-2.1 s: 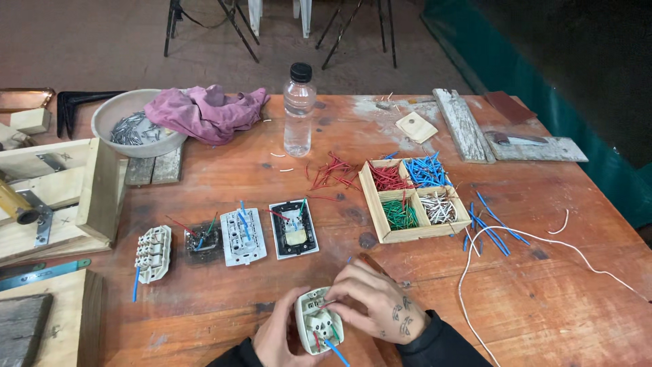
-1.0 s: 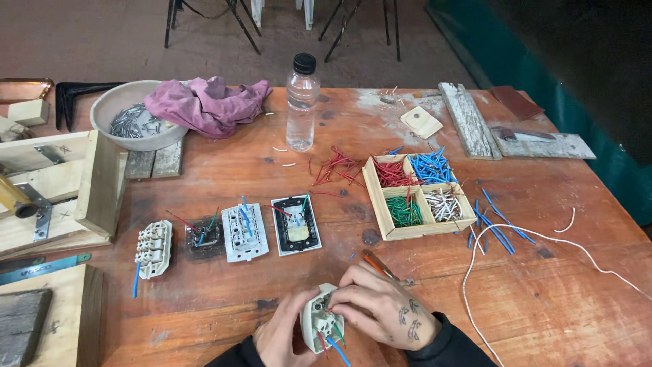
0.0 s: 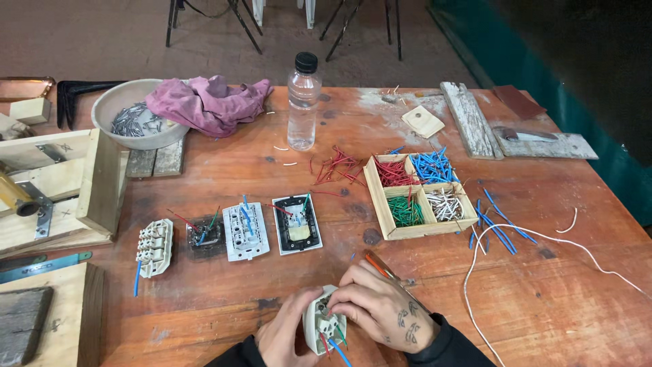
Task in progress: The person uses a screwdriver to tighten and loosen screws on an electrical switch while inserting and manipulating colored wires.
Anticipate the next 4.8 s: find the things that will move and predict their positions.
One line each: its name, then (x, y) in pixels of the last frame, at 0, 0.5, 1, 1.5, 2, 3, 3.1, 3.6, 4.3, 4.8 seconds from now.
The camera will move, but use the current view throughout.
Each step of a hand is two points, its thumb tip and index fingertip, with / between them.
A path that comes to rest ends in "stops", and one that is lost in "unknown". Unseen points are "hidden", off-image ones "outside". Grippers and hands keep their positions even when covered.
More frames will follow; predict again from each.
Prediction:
cream electrical switch box: (324, 320) (324, 321) (324, 320) (320, 322) (322, 324) (324, 325) (323, 326) (321, 327) (324, 331) (328, 332)
left hand: (333, 339)/(320, 289) (331, 339)/(326, 290) (320, 332)/(320, 287) (332, 339)/(323, 293) (342, 347)/(324, 291) (351, 346)/(328, 293) (347, 346)/(327, 294) (345, 342)/(323, 294) (343, 340)/(328, 300) outside/(325, 293)
right hand: (335, 305)/(332, 307) (337, 305)/(336, 305) (324, 305)/(332, 302) (320, 318)/(321, 306) (330, 318)/(320, 302) (327, 311)/(336, 308) (325, 311)/(335, 306) (327, 313)/(334, 313) (327, 313)/(333, 312) (324, 317)/(325, 308)

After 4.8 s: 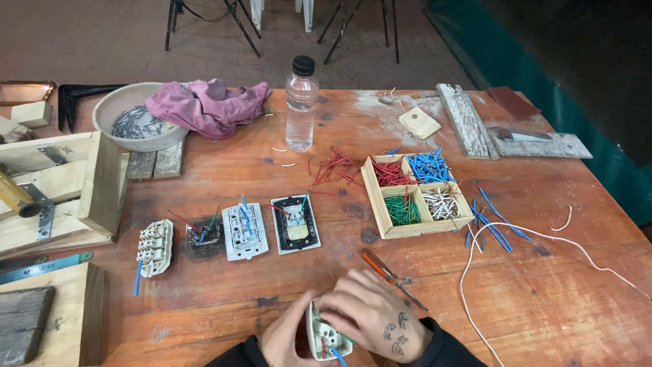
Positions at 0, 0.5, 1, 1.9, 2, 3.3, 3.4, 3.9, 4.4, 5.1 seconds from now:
cream electrical switch box: (325, 330) (313, 307) (310, 304) (313, 305) (313, 304) (315, 319) stops
short red wire: hidden (304, 285) (299, 283) (304, 284) (303, 283) (306, 297) stops
short green wire: hidden hidden hidden (392, 225) (370, 242) (319, 298) stops
left hand: (337, 365)/(321, 292) (319, 346)/(308, 276) (316, 344)/(302, 275) (320, 342)/(304, 279) (321, 343)/(307, 277) (324, 357)/(308, 287) (323, 359)/(308, 289) (328, 348)/(309, 287) (331, 346)/(309, 288) (331, 349)/(316, 293)
right hand: (319, 313)/(321, 305) (383, 255)/(376, 248) (406, 210)/(405, 204) (393, 230)/(388, 214) (378, 245)/(373, 237) (323, 298)/(325, 296) (322, 298)/(324, 297) (320, 300)/(322, 298) (323, 299)/(323, 297) (316, 301)/(317, 299)

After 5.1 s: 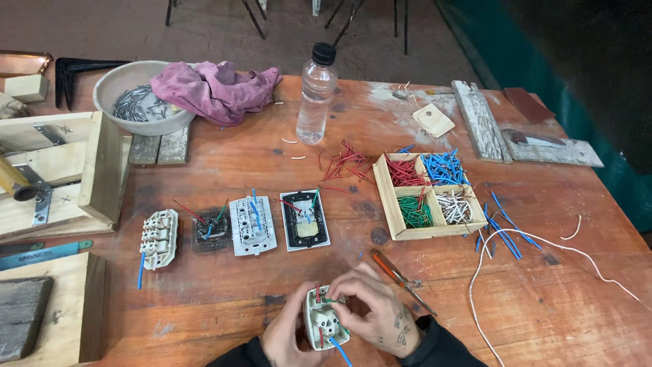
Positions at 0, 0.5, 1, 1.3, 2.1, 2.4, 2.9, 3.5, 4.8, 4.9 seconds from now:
cream electrical switch box: (325, 318) (326, 317) (326, 319) (326, 318) (324, 317) (326, 314) (327, 312) (322, 304) (344, 205) (346, 204)
short red wire: (318, 294) (320, 293) (319, 294) (321, 295) (319, 293) (320, 289) (320, 289) (313, 280) (337, 191) (339, 191)
short green wire: (332, 301) (332, 302) (338, 303) (337, 303) (334, 302) (332, 298) (329, 295) (321, 287) hidden hidden
left hand: (340, 346)/(324, 288) (341, 350)/(326, 288) (337, 350)/(323, 286) (339, 346)/(325, 287) (338, 347)/(330, 291) (334, 354)/(323, 282) (338, 352)/(323, 282) (332, 348)/(314, 274) (335, 337)/(328, 293) (334, 336)/(327, 294)
right hand: (332, 299)/(332, 297) (334, 303)/(334, 299) (338, 299)/(334, 302) (340, 300)/(335, 304) (331, 303)/(330, 299) (334, 304)/(330, 290) (336, 309)/(331, 291) (347, 363)/(329, 277) (359, 229)/(342, 176) (365, 234)/(347, 176)

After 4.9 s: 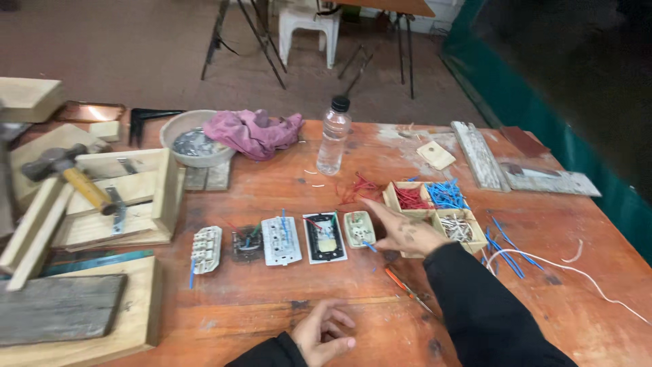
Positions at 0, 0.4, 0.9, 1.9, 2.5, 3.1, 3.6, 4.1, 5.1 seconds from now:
cream electrical switch box: (360, 229) (360, 229) (360, 229) (360, 229) (360, 229) (360, 229) (362, 228) (365, 281) (334, 297)
orange-handled screwdriver: (407, 291) (407, 291) (407, 291) (407, 291) (407, 291) (407, 291) (407, 291) (405, 282) (397, 259)
short red wire: (354, 216) (354, 216) (354, 216) (354, 216) (354, 216) (354, 216) (359, 214) (362, 263) (325, 278)
left hand: (353, 343)/(345, 306) (353, 334)/(355, 322) (330, 284)/(328, 281) (279, 283)/(315, 264) unknown
right hand: (379, 250)/(362, 201) (435, 258)/(433, 252) (396, 290)/(390, 282) (486, 268)/(429, 241) (444, 257)/(411, 265) (414, 268)/(412, 249) (384, 248)/(367, 203) (381, 305)/(378, 251) (406, 266)/(401, 238)

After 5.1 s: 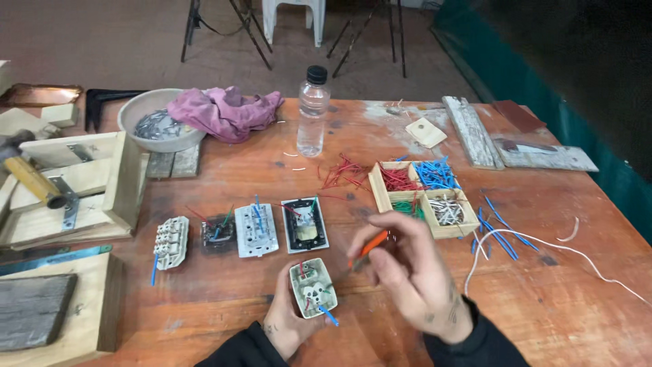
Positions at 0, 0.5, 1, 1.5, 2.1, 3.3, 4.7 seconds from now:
orange-handled screwdriver: (367, 249) (330, 264) (333, 276) (332, 277) (321, 282) hidden (324, 282)
right hand: (376, 257)/(370, 225) (332, 270)/(330, 250) (324, 278)/(329, 270) (325, 277)/(321, 268) (332, 278)/(321, 266) (329, 276)/(324, 266) (337, 276)/(324, 265)

